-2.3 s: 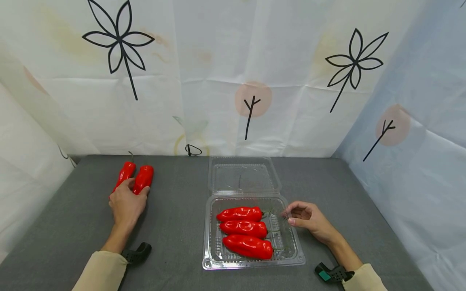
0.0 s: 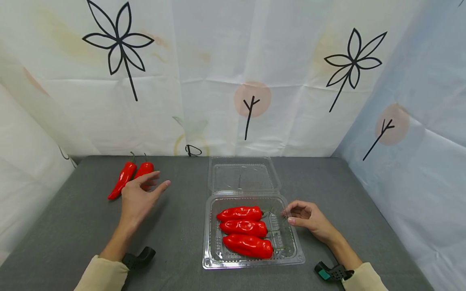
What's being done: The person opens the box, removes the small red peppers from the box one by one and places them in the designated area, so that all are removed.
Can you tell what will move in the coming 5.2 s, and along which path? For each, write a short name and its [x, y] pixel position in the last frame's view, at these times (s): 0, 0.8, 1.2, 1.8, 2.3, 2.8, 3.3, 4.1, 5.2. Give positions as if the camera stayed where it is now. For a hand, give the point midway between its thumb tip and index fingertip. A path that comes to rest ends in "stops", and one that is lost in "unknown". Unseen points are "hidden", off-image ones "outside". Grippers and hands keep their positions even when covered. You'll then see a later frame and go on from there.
small red pepper: [248, 246] [248, 246] [248, 246] [250, 247] [250, 250] [249, 250] [248, 252] [251, 247] [198, 186]
left hand: [160, 179] [220, 211] [243, 239] [250, 253] [250, 254] [250, 255] [249, 256] [247, 248] [194, 188]

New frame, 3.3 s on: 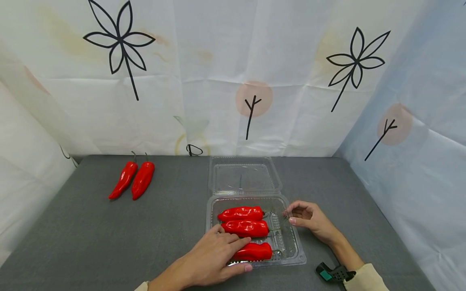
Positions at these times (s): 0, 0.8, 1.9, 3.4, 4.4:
small red pepper: [249, 252] [251, 248] [199, 186] [161, 182] [166, 185]
left hand: [250, 256] [248, 248] [195, 188] [155, 186] [159, 189]

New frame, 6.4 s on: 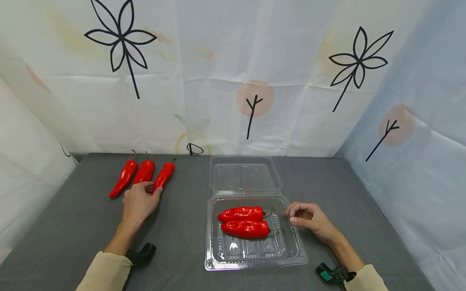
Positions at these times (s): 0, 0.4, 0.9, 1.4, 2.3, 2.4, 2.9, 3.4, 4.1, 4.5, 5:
small red pepper: [245, 229] [245, 229] [245, 229] [245, 229] [245, 229] [245, 229] [249, 230] [251, 237] [254, 245] stops
left hand: [154, 187] [151, 185] [150, 185] [158, 177] [238, 216] [243, 220] [257, 228] [255, 238] [257, 250] stops

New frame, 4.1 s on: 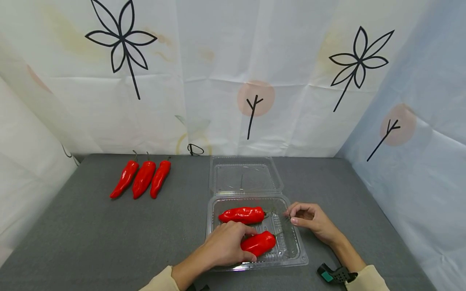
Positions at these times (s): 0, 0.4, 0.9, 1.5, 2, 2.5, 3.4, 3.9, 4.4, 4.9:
small red pepper: [254, 246] [255, 246] [255, 244] [245, 220] [212, 194] [188, 183] [178, 179] [178, 177] stops
left hand: [257, 250] [257, 250] [259, 247] [247, 220] [210, 191] [185, 178] [174, 177] [175, 175] stops

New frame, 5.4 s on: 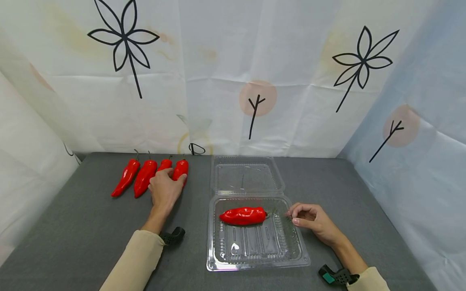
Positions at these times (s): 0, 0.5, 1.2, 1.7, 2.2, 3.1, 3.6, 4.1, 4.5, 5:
small red pepper: [244, 216] [244, 216] [244, 216] [244, 216] [244, 216] [245, 215] [246, 217] [248, 224] [249, 226] [251, 223]
left hand: [175, 171] [177, 170] [205, 178] [234, 198] [246, 211] [251, 216] [252, 218] [252, 226] [252, 230] [253, 226]

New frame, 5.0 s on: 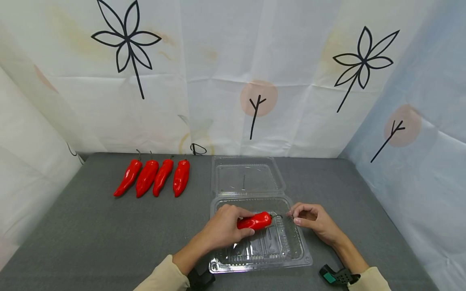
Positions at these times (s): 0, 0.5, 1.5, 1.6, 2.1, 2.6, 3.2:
small red pepper: [252, 222] [253, 218] [230, 183] [223, 181] [202, 177] [200, 179] hidden
left hand: [254, 225] [255, 221] [226, 182] [219, 178] [200, 172] [197, 175] unknown

